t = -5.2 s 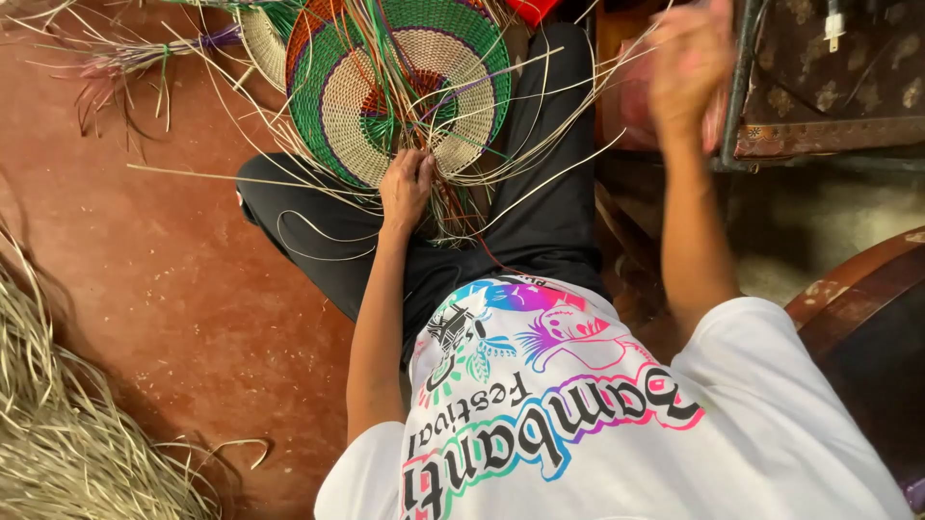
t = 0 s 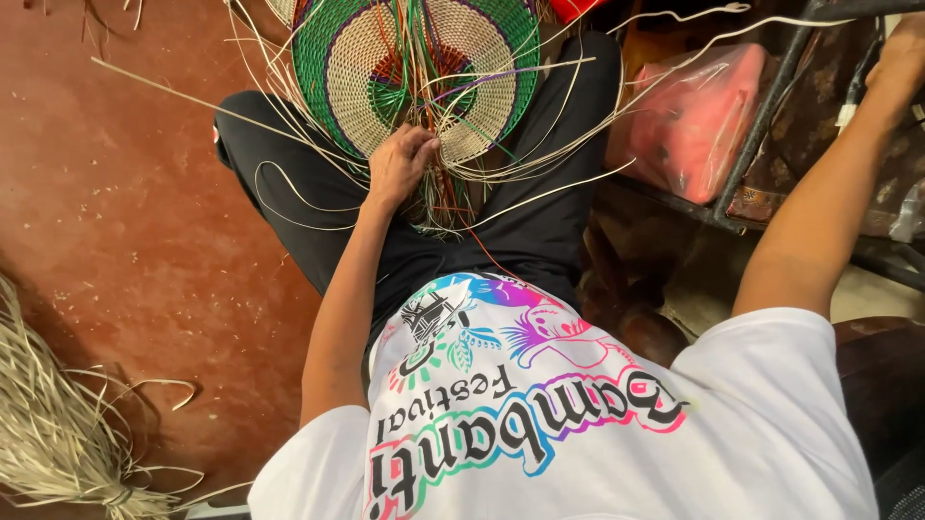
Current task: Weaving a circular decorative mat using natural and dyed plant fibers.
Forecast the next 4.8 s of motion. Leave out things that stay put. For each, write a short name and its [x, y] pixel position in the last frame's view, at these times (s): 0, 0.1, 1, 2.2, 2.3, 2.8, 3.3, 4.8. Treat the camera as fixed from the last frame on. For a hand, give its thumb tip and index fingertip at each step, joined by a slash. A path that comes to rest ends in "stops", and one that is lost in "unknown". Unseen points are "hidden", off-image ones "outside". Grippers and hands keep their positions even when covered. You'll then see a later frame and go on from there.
left hand: [437, 140]/[430, 141] [438, 140]/[432, 141] [478, 137]/[458, 109] outside outside outside [390, 34]/[386, 27] [390, 140]/[385, 145]
right hand: [895, 48]/[923, 14] outside outside outside outside outside outside [434, 133]/[438, 137]

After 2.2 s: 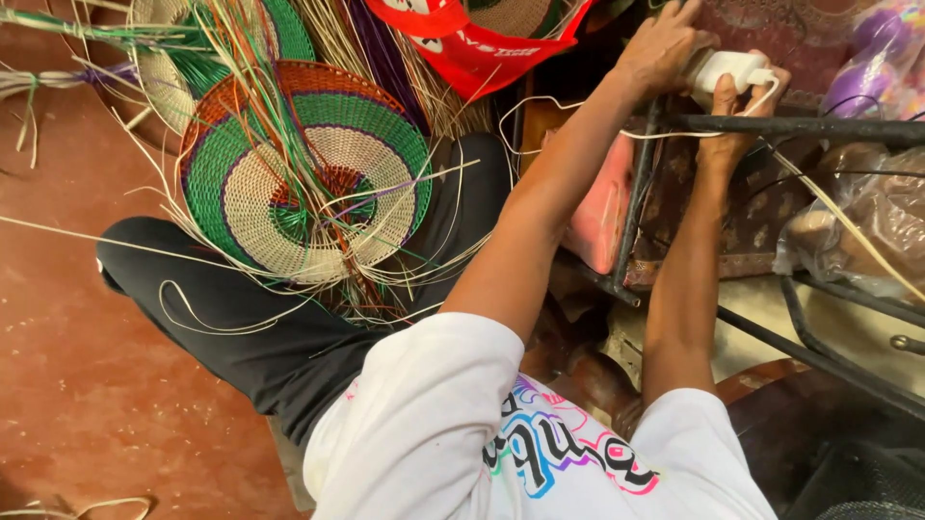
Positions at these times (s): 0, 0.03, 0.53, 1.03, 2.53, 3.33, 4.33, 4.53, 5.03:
white charger with cable: [739, 71] [740, 71] [794, 48] hidden hidden hidden hidden hidden hidden
cream power strip: [702, 78] [702, 79] [677, 106] [677, 106] hidden hidden hidden hidden hidden
left hand: [681, 89]/[713, 42] [683, 88]/[714, 42] [651, 95]/[705, 36] [265, 198]/[260, 190] [291, 258]/[287, 262] [295, 251]/[302, 263] [303, 263]/[306, 263] [303, 264]/[301, 265] [307, 253]/[308, 251]
right hand: [727, 75]/[746, 59] [728, 74]/[748, 57] [775, 70]/[812, 25] [745, 238]/[743, 220] [336, 246]/[341, 250] [326, 258]/[304, 238] [295, 301]/[272, 267] [331, 284]/[321, 300] [328, 255]/[327, 255]

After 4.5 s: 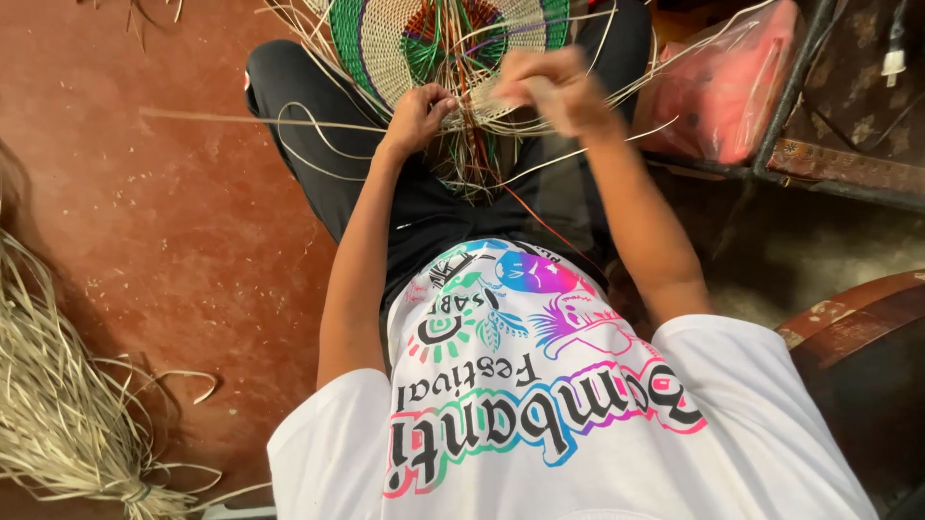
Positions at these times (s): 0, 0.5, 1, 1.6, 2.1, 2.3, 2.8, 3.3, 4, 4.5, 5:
round woven mat with green, cream and orange rings: [449, 32] [457, 38] [460, 53] [462, 56] [463, 58] [464, 56] stops
left hand: [452, 105]/[449, 108] [463, 88]/[463, 88] [429, 65]/[425, 68] [434, 67]/[421, 74] [462, 123]/[456, 128] [476, 140]/[473, 147] [453, 98]/[455, 84] [457, 90]/[449, 97] [468, 119]/[462, 110] stops
right hand: [511, 86]/[502, 94] [480, 98]/[478, 98] [525, 112]/[527, 114] [525, 86]/[533, 95] [491, 150]/[490, 144] [492, 112]/[488, 120] [477, 136]/[488, 139] [476, 141]/[491, 146] [501, 109]/[501, 99] [487, 100]/[494, 96] [496, 88]/[493, 86]

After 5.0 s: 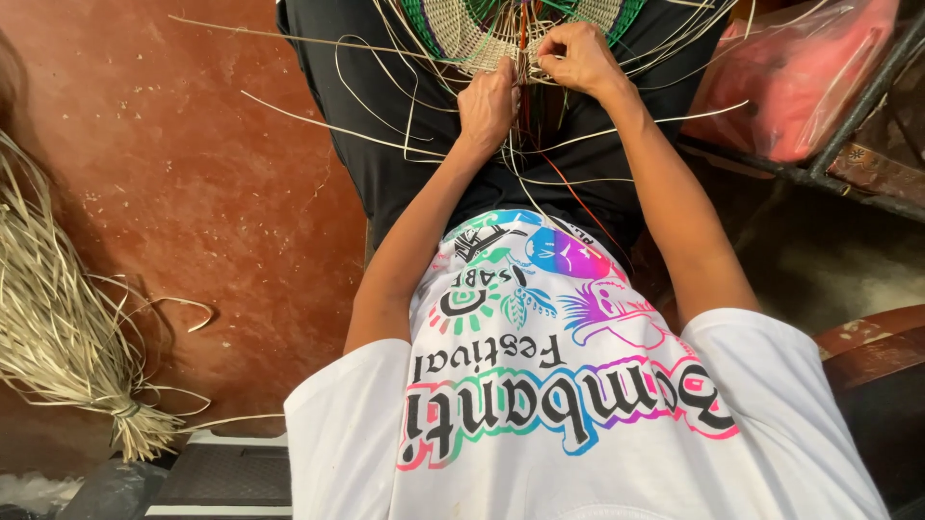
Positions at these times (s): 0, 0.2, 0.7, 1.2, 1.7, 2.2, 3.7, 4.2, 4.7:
round woven mat with green, cream and orange rings: [520, 14] [520, 14] [519, 14] [506, 27] [517, 15] [518, 17] [510, 23] outside outside
left hand: [511, 90]/[506, 77] [510, 89]/[503, 77] [506, 89]/[503, 75] [511, 89]/[507, 76] [522, 120]/[515, 122] [510, 73]/[499, 73] [503, 66]/[499, 69] [498, 81]/[489, 71] [498, 70]/[489, 73]
right hand: [546, 59]/[542, 56] [549, 61]/[548, 59] [546, 63]/[549, 62] outside/[475, 16] [508, 85]/[522, 97] [520, 81]/[528, 102] [529, 79]/[533, 101] [524, 85]/[532, 105] [523, 85]/[524, 101]

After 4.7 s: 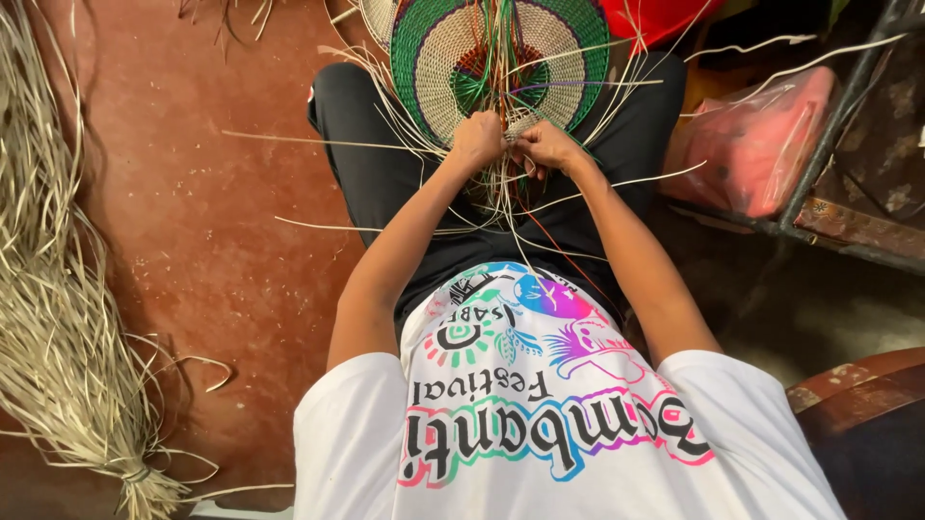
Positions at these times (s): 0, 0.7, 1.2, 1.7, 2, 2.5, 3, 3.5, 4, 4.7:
left hand: [496, 137]/[488, 139] [504, 133]/[488, 136] [488, 141]/[481, 147] [505, 148]/[518, 138] [507, 148]/[509, 149] [512, 143]/[509, 146] [510, 137]/[513, 149] [512, 124]/[506, 137] [509, 137]/[507, 140] [507, 135]/[508, 137]
right hand: [517, 147]/[518, 161] [517, 149]/[520, 162] [523, 147]/[526, 163] [523, 135]/[524, 146] [607, 40]/[584, 64] [510, 136]/[511, 128] [585, 64]/[579, 58] [506, 154]/[512, 141] [511, 145]/[514, 143] [507, 155]/[502, 145]

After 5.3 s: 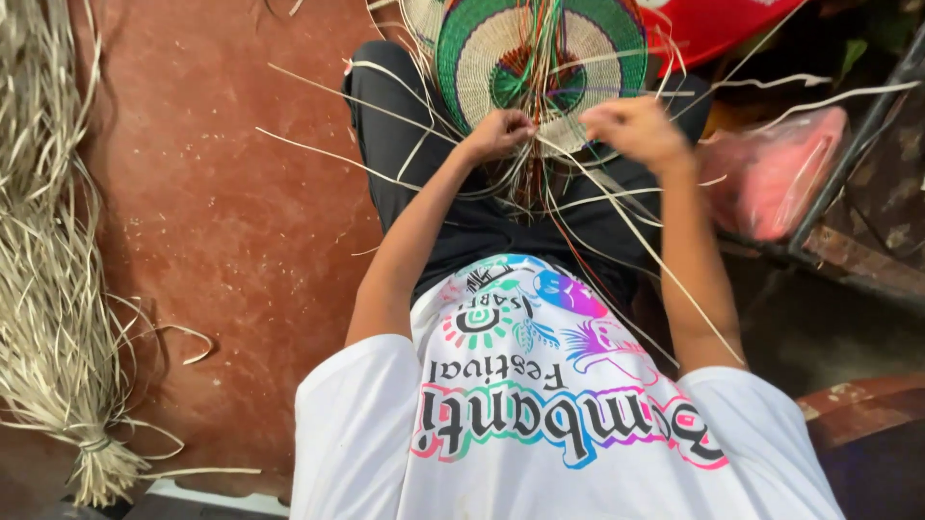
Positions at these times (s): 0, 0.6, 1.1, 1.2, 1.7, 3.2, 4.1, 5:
round woven mat with green, cream and orange rings: [541, 65] [536, 90] [531, 102] [529, 98] [526, 109] stops
left hand: [532, 133]/[532, 137] [507, 119]/[504, 119] [496, 118]/[491, 117] [492, 117]/[484, 118] [537, 152]/[502, 164] [512, 156]/[509, 144] [509, 116]/[506, 116] [514, 123]/[509, 127]
right hand: [599, 132]/[591, 125] [568, 151]/[574, 165] [568, 156]/[574, 174] [570, 153]/[572, 166] [524, 189]/[530, 187] [526, 129]/[542, 134] [523, 136]/[541, 132] [519, 134]/[541, 132]

